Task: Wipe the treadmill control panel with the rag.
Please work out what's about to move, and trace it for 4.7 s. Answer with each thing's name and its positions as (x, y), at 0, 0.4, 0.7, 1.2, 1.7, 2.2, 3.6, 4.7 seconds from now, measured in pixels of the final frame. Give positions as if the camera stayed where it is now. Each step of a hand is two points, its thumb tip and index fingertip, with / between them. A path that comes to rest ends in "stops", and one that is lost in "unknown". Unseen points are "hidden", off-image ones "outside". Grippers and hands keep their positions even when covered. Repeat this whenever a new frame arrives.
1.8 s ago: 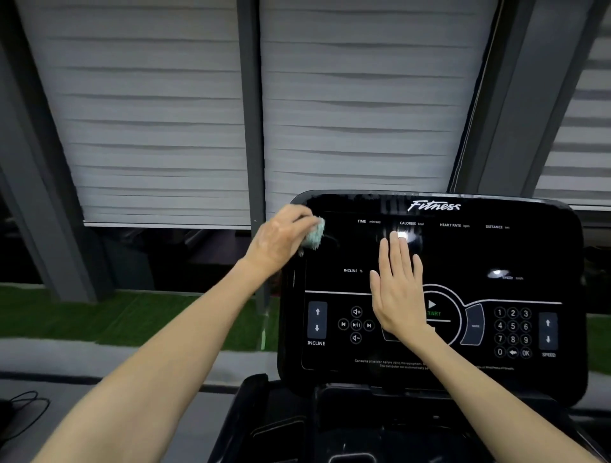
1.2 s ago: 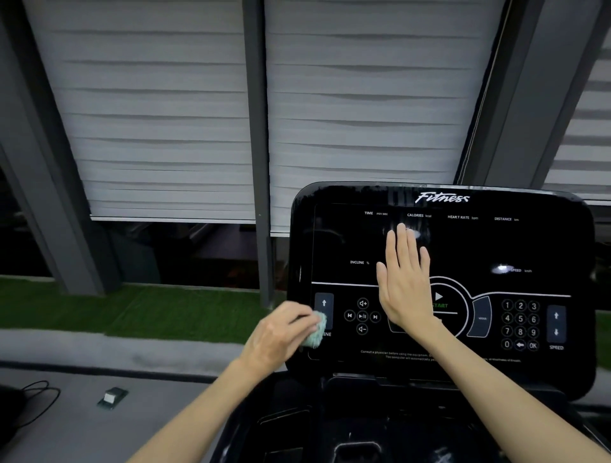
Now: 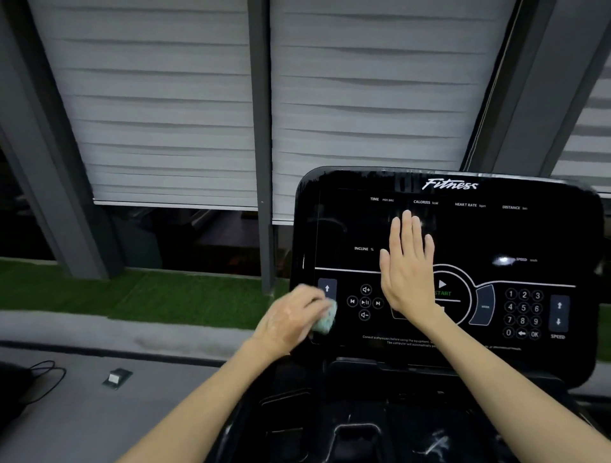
light green rag: (326, 317) (334, 262) (331, 326) (335, 260) (331, 170) (350, 184) (422, 184) (502, 188)
left hand: (324, 308)/(325, 301) (331, 253)/(332, 245) (331, 317)/(332, 312) (334, 251)/(336, 244) (329, 157)/(328, 157) (358, 178)/(346, 165) (337, 200)/(325, 169) (340, 197)/(323, 169)
right hand: (387, 250)/(400, 222) (388, 250)/(399, 222) (386, 250)/(399, 221) (393, 158)/(401, 173) (390, 170)/(397, 180) (372, 182)/(371, 164) (427, 203)/(425, 178) (514, 210)/(507, 179)

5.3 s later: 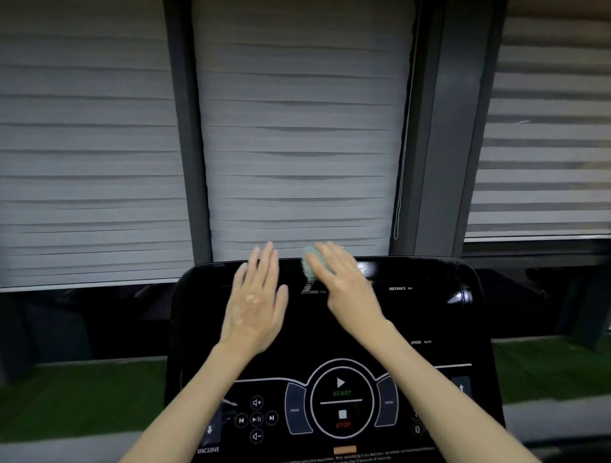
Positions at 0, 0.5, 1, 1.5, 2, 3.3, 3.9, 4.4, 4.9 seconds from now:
light green rag: (313, 262) (416, 260) (405, 263) (394, 255) (206, 266) (251, 292) (350, 287) (240, 381) (238, 301)
left hand: (282, 284)/(270, 253) (298, 285)/(286, 256) (297, 285)/(284, 256) (296, 286)/(285, 255) (209, 321)/(195, 288) (213, 324)/(196, 292) (216, 323)/(198, 292) (199, 328)/(195, 290) (194, 329)/(195, 292)
right hand: (342, 282)/(316, 255) (426, 283)/(418, 255) (432, 287)/(410, 254) (408, 276)/(396, 253) (233, 280)/(214, 268) (266, 318)/(247, 287) (360, 325)/(350, 279) (258, 414)/(230, 381) (259, 322)/(238, 292)

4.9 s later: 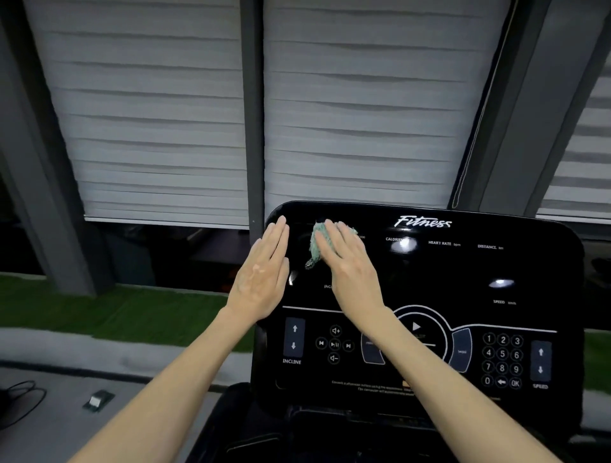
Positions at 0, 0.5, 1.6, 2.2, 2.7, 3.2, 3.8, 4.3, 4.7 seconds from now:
light green rag: (325, 240) (284, 348) (261, 343) (320, 380) (270, 381) (397, 395) (459, 401) (512, 405) (456, 402)
left hand: (283, 259)/(283, 227) (284, 258)/(283, 227) (282, 259)/(282, 226) (282, 259)/(282, 226) (292, 258)/(282, 227) (301, 257)/(283, 228) (383, 285)/(381, 250) stops
right hand: (344, 260)/(325, 232) (302, 357)/(279, 340) (259, 364)/(248, 341) (346, 399)/(313, 380) (283, 389)/(269, 388) (429, 412)/(390, 389) (490, 423)/(452, 401) (550, 427)/(510, 420) (464, 412)/(453, 416)

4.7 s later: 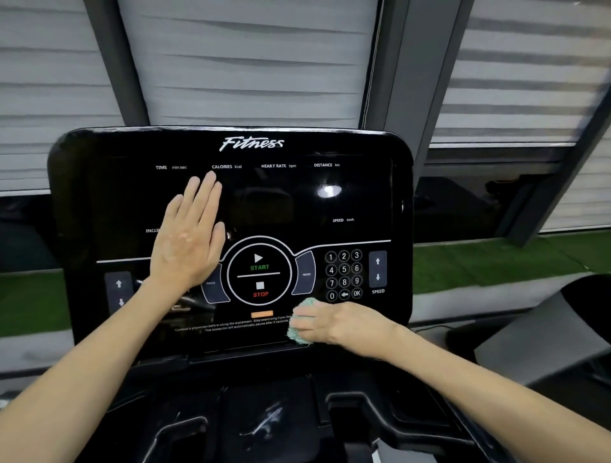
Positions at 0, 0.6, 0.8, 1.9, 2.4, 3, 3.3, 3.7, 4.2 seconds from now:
light green rag: (302, 322) (363, 309) (337, 311) (206, 351) (163, 357) (142, 365) (167, 364) (131, 372) (141, 362)
left hand: (218, 221)/(212, 183) (218, 221)/(211, 182) (217, 221)/(210, 183) (163, 215)/(155, 175) (152, 223)/(149, 183) stops
right hand: (304, 329)/(301, 334) (389, 317)/(358, 318) (361, 317)/(333, 318) (218, 362)/(196, 350) (196, 353)/(161, 343) (146, 385)/(131, 362) (182, 385)/(154, 361) (144, 386)/(130, 375) (127, 391)/(121, 391)

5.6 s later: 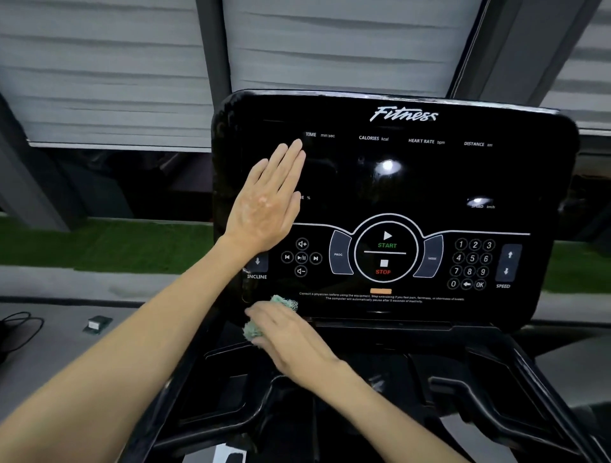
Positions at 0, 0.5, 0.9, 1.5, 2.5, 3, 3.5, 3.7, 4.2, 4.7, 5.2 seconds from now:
light green rag: (267, 317) (299, 332) (302, 324) (328, 331) (284, 323) (288, 323) (345, 329) (370, 331) (388, 332) (375, 330) (403, 334)
left hand: (294, 192)/(295, 153) (299, 323)/(305, 302) (308, 336)/(305, 304) (335, 335)/(324, 314) (273, 333)/(279, 308) (287, 328)/(282, 307) (354, 337)/(343, 320) (379, 338)/(366, 324) (394, 342)/(379, 322) (374, 342)/(375, 317) (399, 344)/(405, 325)
right hand: (257, 334)/(252, 310) (304, 350)/(296, 311) (418, 260)/(425, 222) (437, 224)/(439, 188) stops

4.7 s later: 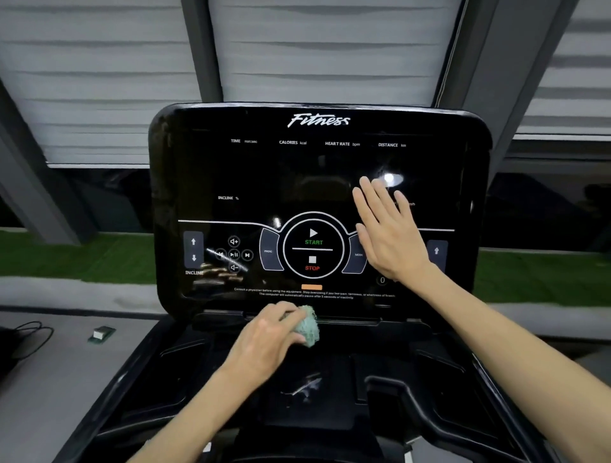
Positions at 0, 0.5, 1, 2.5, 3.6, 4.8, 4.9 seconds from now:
light green rag: (305, 326) (332, 329) (365, 332) (379, 330) (326, 325) (198, 318) (201, 320)
left hand: (305, 337)/(305, 312) (329, 339)/(334, 320) (360, 342)/(367, 327) (385, 339)/(379, 297) (217, 246)/(214, 213) (194, 220)/(192, 188) (193, 221)/(192, 188)
right hand: (360, 222)/(360, 188) (360, 222)/(361, 187) (361, 222)/(360, 188) (377, 342)/(372, 307) (329, 342)/(317, 321) (194, 328)/(189, 312) (203, 329)/(188, 311)

